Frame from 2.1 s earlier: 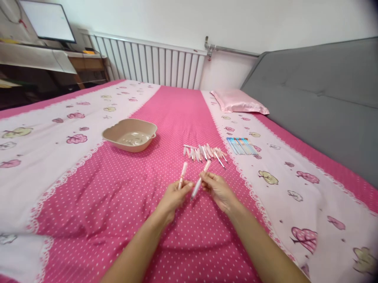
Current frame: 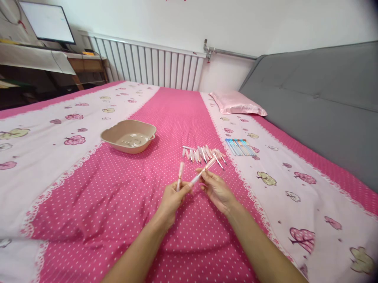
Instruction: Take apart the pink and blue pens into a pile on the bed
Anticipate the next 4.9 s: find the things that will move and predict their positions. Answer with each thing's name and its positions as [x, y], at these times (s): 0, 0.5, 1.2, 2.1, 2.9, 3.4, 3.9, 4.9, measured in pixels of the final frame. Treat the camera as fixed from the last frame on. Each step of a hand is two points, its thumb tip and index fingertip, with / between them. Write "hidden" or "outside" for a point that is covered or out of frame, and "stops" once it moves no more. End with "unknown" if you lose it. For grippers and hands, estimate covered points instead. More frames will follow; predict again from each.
pink pen: [201, 173] [201, 173] [201, 172] [200, 172] [200, 175] [193, 176] hidden hidden
pink pen: [180, 177] [176, 175] [173, 174] [172, 173] [179, 176] [178, 175] [175, 174] [203, 179]
left hand: [194, 184]/[191, 190] [196, 187]/[190, 184] [190, 182]/[187, 182] [182, 175]/[185, 190] [187, 178]/[189, 192] [186, 177]/[190, 187] [186, 178]/[187, 187] [198, 192]/[194, 191]
right hand: [202, 173]/[198, 171] [203, 172]/[200, 169] [202, 172]/[199, 168] [205, 170]/[202, 168] [206, 168]/[207, 174] [191, 171]/[188, 180] [206, 149]/[206, 149] [201, 175]/[201, 178]

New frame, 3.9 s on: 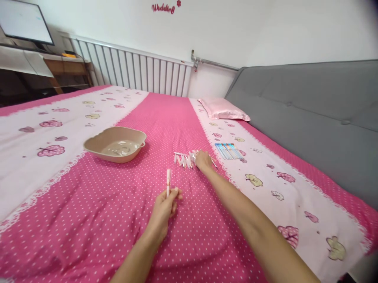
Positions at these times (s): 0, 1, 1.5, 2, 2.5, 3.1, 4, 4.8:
pink pen: [168, 183] [197, 186] [199, 188] [196, 188] [200, 182] [199, 183] [198, 183] [191, 186]
left hand: [180, 187]/[182, 196] [193, 200]/[189, 200] [195, 198]/[197, 210] [199, 203]/[189, 197] [193, 195]/[190, 198] [187, 190]/[187, 196] [194, 198]/[189, 192] [183, 188]/[187, 203]
right hand: [198, 155]/[198, 155] [195, 183]/[195, 186] [197, 186]/[195, 181] [196, 184]/[196, 175] [199, 182]/[198, 172] [201, 181]/[200, 171] [201, 180]/[200, 170] [214, 176]/[216, 175]

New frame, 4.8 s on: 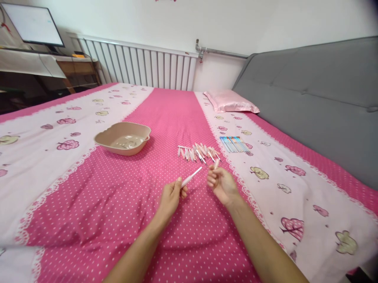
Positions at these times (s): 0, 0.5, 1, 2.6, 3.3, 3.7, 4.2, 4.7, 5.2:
pink pen: [191, 176] [183, 177] hidden hidden hidden hidden hidden hidden hidden
blue pen with purple top: hidden hidden hidden hidden [179, 169] [180, 185] [185, 192] [180, 190] [180, 186]
blue pen with blue top: hidden hidden hidden hidden [176, 171] [175, 185] [183, 193] [178, 188] [177, 184]
blue pen with turquoise top: hidden hidden hidden hidden [172, 173] [172, 185] [179, 193] [175, 188] [173, 187]
bunch of orange and blue pens: [227, 144] [227, 144] [227, 144] [225, 138] [166, 174] [164, 186] [174, 194] [167, 189] [165, 187]
left hand: [183, 177]/[188, 192] [181, 177]/[184, 187] [185, 183]/[182, 184] [189, 183]/[184, 187] [181, 173]/[185, 175] [183, 178]/[185, 187] [189, 185]/[189, 188] [183, 181]/[185, 183] [185, 180]/[185, 181]
right hand: [214, 167]/[216, 166] [214, 161]/[213, 167] [194, 150]/[192, 151] [222, 143]/[226, 143] [178, 189]/[177, 186] [178, 195]/[176, 200] [169, 164]/[168, 168] [182, 148]/[183, 153] [185, 154]/[183, 150]

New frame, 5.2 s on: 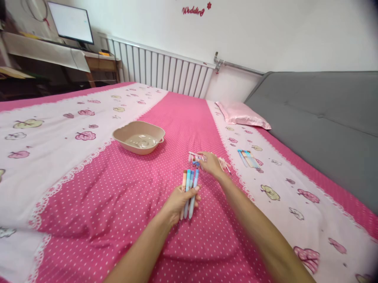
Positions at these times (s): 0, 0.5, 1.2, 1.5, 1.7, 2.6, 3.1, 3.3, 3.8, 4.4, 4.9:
blue pen with purple top: [194, 193] [207, 196] [211, 197] [212, 195] [214, 189] [215, 182] [206, 182] [206, 184] [201, 181] [207, 168] hidden
blue pen with blue top: [191, 190] [197, 192] [200, 194] [200, 198] [197, 193] [189, 189] [186, 189] [188, 191] [185, 191] [191, 192] [207, 196]
blue pen with turquoise top: [187, 193] [194, 194] [196, 197] [195, 199] [194, 195] [186, 188] [183, 187] [184, 189] [182, 188] [189, 192] [201, 200]
bunch of orange and blue pens: [184, 193] [191, 192] [193, 195] [193, 199] [191, 196] [183, 187] [180, 186] [181, 186] [178, 187] [186, 193] [198, 200]
left hand: [201, 188]/[199, 189] [214, 203]/[205, 197] [215, 202]/[210, 203] [210, 198]/[214, 199] [212, 199]/[209, 195] [204, 189]/[199, 191] [193, 183]/[195, 190] [196, 184]/[196, 192] [192, 183]/[193, 189] [201, 191]/[198, 192] [216, 204]/[212, 204]
right hand: [199, 160]/[197, 156] [207, 184]/[203, 188] [210, 190]/[212, 191] [216, 188]/[211, 181] [218, 184]/[216, 177] [222, 180]/[224, 178] [229, 179]/[229, 177] [216, 181]/[215, 181] [218, 177]/[219, 183] [208, 165]/[210, 160] [205, 193]/[205, 196]

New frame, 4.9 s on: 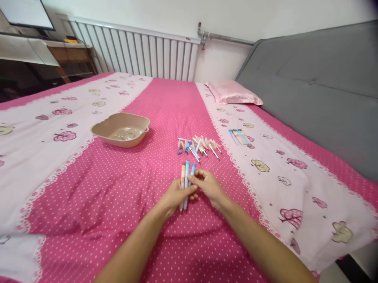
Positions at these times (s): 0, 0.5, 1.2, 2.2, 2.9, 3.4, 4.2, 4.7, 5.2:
blue pen with blue top: [191, 179] [199, 176] [197, 175] [197, 177] [199, 174] [194, 180] [194, 177] [195, 149] hidden
blue pen with turquoise top: [187, 184] [190, 184] [188, 185] [187, 186] [186, 186] [186, 186] [184, 183] [180, 180] [184, 181]
bunch of orange and blue pens: [183, 184] [184, 183] [183, 185] [182, 185] [182, 185] [182, 185] [180, 183] [175, 180] [178, 181]
left hand: [200, 185]/[198, 186] [202, 187]/[198, 186] [197, 182]/[199, 185] [195, 183]/[198, 186] [195, 184]/[197, 187] [195, 183]/[196, 185] [193, 178]/[193, 179] [189, 175]/[188, 182] [193, 180]/[193, 180]
right hand: [188, 177]/[190, 179] [198, 168]/[200, 172] [201, 167]/[198, 167] [199, 171]/[197, 165] [202, 167]/[202, 162] [202, 167]/[203, 169] [191, 162]/[190, 170] [195, 151]/[197, 144] [190, 167]/[188, 171]

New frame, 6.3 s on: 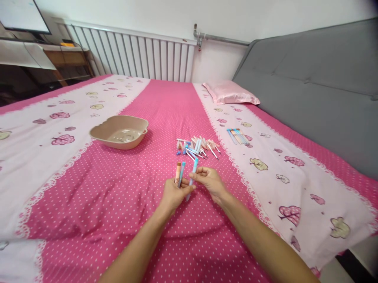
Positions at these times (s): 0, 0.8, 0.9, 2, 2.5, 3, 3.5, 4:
blue pen with turquoise top: [193, 178] [196, 181] [195, 181] [194, 180] [194, 187] [194, 194] [196, 185] [213, 146]
bunch of orange and blue pens: [180, 175] [182, 182] [182, 182] [181, 181] [184, 182] [186, 183] [172, 175] [171, 175]
left hand: [199, 186]/[192, 188] [197, 184]/[199, 188] [197, 182]/[200, 185] [197, 183]/[196, 186] [197, 183]/[201, 189] [199, 187]/[199, 193] [193, 178]/[188, 179] [187, 175]/[182, 178]
right hand: [189, 175]/[194, 174] [196, 173]/[193, 170] [197, 173]/[192, 166] [193, 172]/[194, 169] [206, 164]/[206, 160] [214, 154]/[214, 160] [191, 169]/[191, 177] [208, 140]/[207, 142]

